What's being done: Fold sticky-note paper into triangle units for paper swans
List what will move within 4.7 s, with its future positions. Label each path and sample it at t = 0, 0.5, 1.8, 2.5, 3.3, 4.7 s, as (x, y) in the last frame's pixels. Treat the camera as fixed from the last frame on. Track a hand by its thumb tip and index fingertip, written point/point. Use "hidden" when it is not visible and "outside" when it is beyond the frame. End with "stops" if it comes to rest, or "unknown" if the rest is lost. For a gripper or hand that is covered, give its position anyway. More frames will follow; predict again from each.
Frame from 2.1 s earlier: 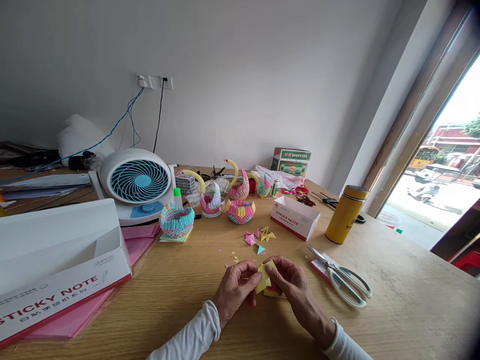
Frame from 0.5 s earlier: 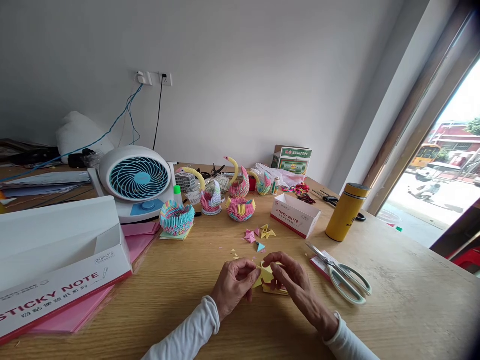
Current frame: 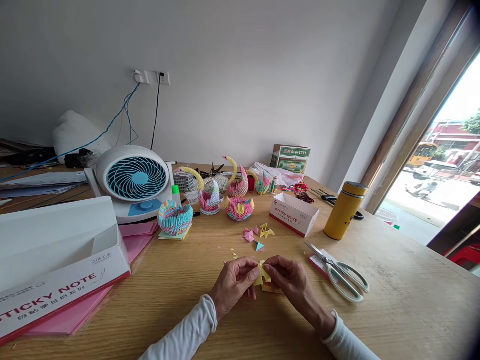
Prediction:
folded yellow paper: (261, 273) (262, 274) (260, 267) (262, 262) (260, 265) (253, 264)
left hand: (265, 269)/(264, 275) (263, 269)/(262, 272) (258, 261)/(254, 261) (262, 267)/(261, 267) (265, 270)/(261, 276) (258, 268)/(259, 276)
right hand: (264, 267)/(262, 275) (265, 265)/(264, 272) (257, 274)/(258, 266) (264, 264)/(262, 267) (262, 267)/(262, 279) (334, 269)/(332, 268)

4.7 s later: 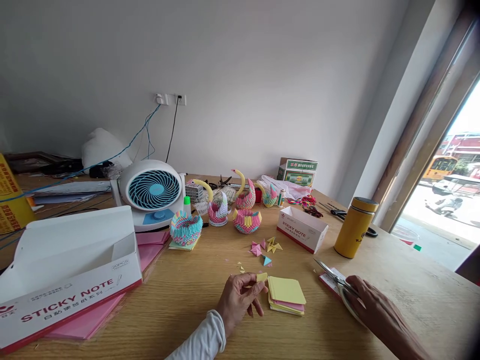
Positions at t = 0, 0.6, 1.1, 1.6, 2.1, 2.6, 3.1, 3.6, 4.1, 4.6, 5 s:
folded yellow paper: (261, 278) (254, 269) (252, 269) (253, 267) (253, 270) (253, 271) (253, 272) (252, 270) (253, 267) (252, 265) (261, 275)
white-handled scissors: (344, 287) (307, 289) (283, 291) (287, 295) (287, 298) (288, 298) (284, 297) (288, 292) (338, 285) stops
left hand: (267, 282)/(268, 292) (260, 270)/(262, 278) (256, 267)/(260, 273) (258, 269)/(258, 278) (260, 272)/(257, 284) (260, 273)/(258, 283) (260, 274)/(257, 283) (258, 271)/(257, 281) (255, 268)/(260, 270) (254, 266)/(258, 269) (261, 273)/(268, 271)
right hand: (347, 290)/(345, 289) (309, 289)/(298, 275) (273, 297)/(266, 284) (273, 301)/(268, 293) (275, 307)/(271, 300) (275, 304)/(278, 311) (269, 301)/(281, 314) (274, 296)/(277, 297) (340, 288)/(334, 280) (342, 286)/(331, 278) (264, 279)/(268, 287)

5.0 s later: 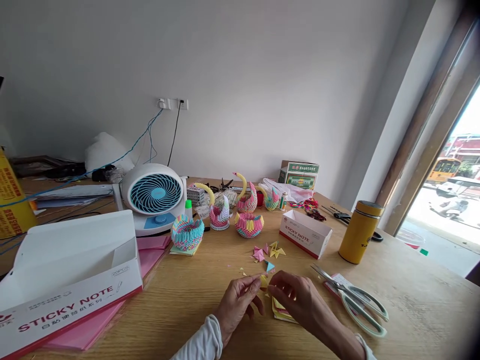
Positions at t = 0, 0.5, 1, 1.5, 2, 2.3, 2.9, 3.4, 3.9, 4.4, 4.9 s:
left hand: (264, 279)/(271, 278) (262, 278)/(261, 267) (266, 287)/(263, 284) (272, 291)/(267, 295) (269, 286)/(265, 289) (268, 284)/(267, 291) (271, 285)/(275, 296) (268, 283)/(272, 295) (269, 282)/(273, 292) (268, 283)/(266, 292) (266, 282)/(263, 289)
right hand: (268, 286)/(272, 294) (267, 287)/(275, 300) (267, 291)/(264, 287) (264, 288)/(267, 290) (265, 286)/(264, 275) (265, 286)/(264, 281) (265, 288)/(269, 295) (265, 290)/(268, 298) (268, 282)/(269, 281) (265, 287)/(267, 286) (267, 285)/(267, 278)

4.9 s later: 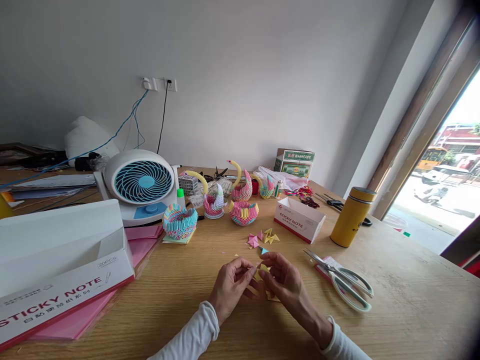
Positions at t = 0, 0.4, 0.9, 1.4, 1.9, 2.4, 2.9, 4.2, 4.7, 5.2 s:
folded yellow paper: (261, 271) (258, 275) (258, 277) (255, 280) (257, 277) (257, 277) (257, 278) (260, 278) stops
right hand: (261, 271)/(261, 264) (260, 270)/(262, 277) (260, 273)/(260, 277) (262, 282)/(260, 284) (260, 273)/(261, 279) (261, 273)/(259, 278) (260, 275)/(260, 280) (260, 270)/(260, 279) stops

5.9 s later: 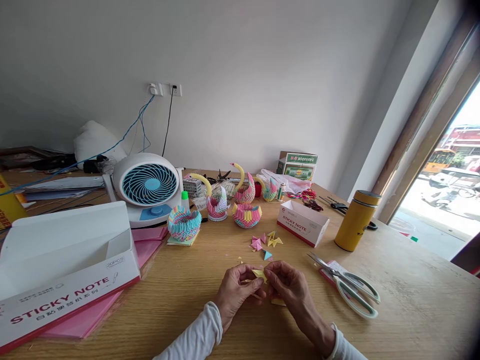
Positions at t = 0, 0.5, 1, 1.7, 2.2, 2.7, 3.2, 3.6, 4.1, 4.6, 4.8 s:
left hand: (268, 279)/(263, 274) (265, 275)/(260, 275) (263, 270)/(259, 276) (267, 273)/(261, 278) (266, 281)/(266, 280) (258, 286)/(267, 282) (262, 276)/(264, 275) (263, 270)/(260, 265) (265, 272)/(263, 274) stops
right hand: (265, 272)/(265, 277) (263, 274)/(263, 282) (263, 274)/(266, 285) (262, 274)/(264, 288) (263, 278)/(265, 291) (261, 280)/(263, 296) (260, 278)/(259, 287) (262, 274)/(261, 283) (268, 267)/(266, 279) stops

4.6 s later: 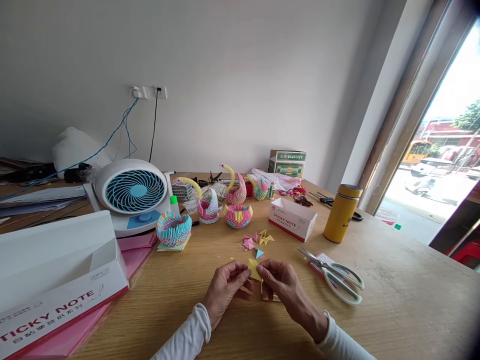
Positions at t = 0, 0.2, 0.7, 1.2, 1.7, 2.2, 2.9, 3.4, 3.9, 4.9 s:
folded yellow paper: (254, 269) (254, 271) (254, 279) (252, 277) (247, 275) (245, 275) (252, 277) (250, 272) (252, 275) (252, 279)
right hand: (257, 266)/(256, 279) (256, 266)/(256, 280) (255, 275)/(254, 279) (257, 280)/(252, 280) (255, 269)/(250, 272) (251, 278)/(250, 279) (259, 274)/(253, 282) (257, 269)/(251, 270) (256, 268)/(250, 272) (254, 272)/(249, 277)

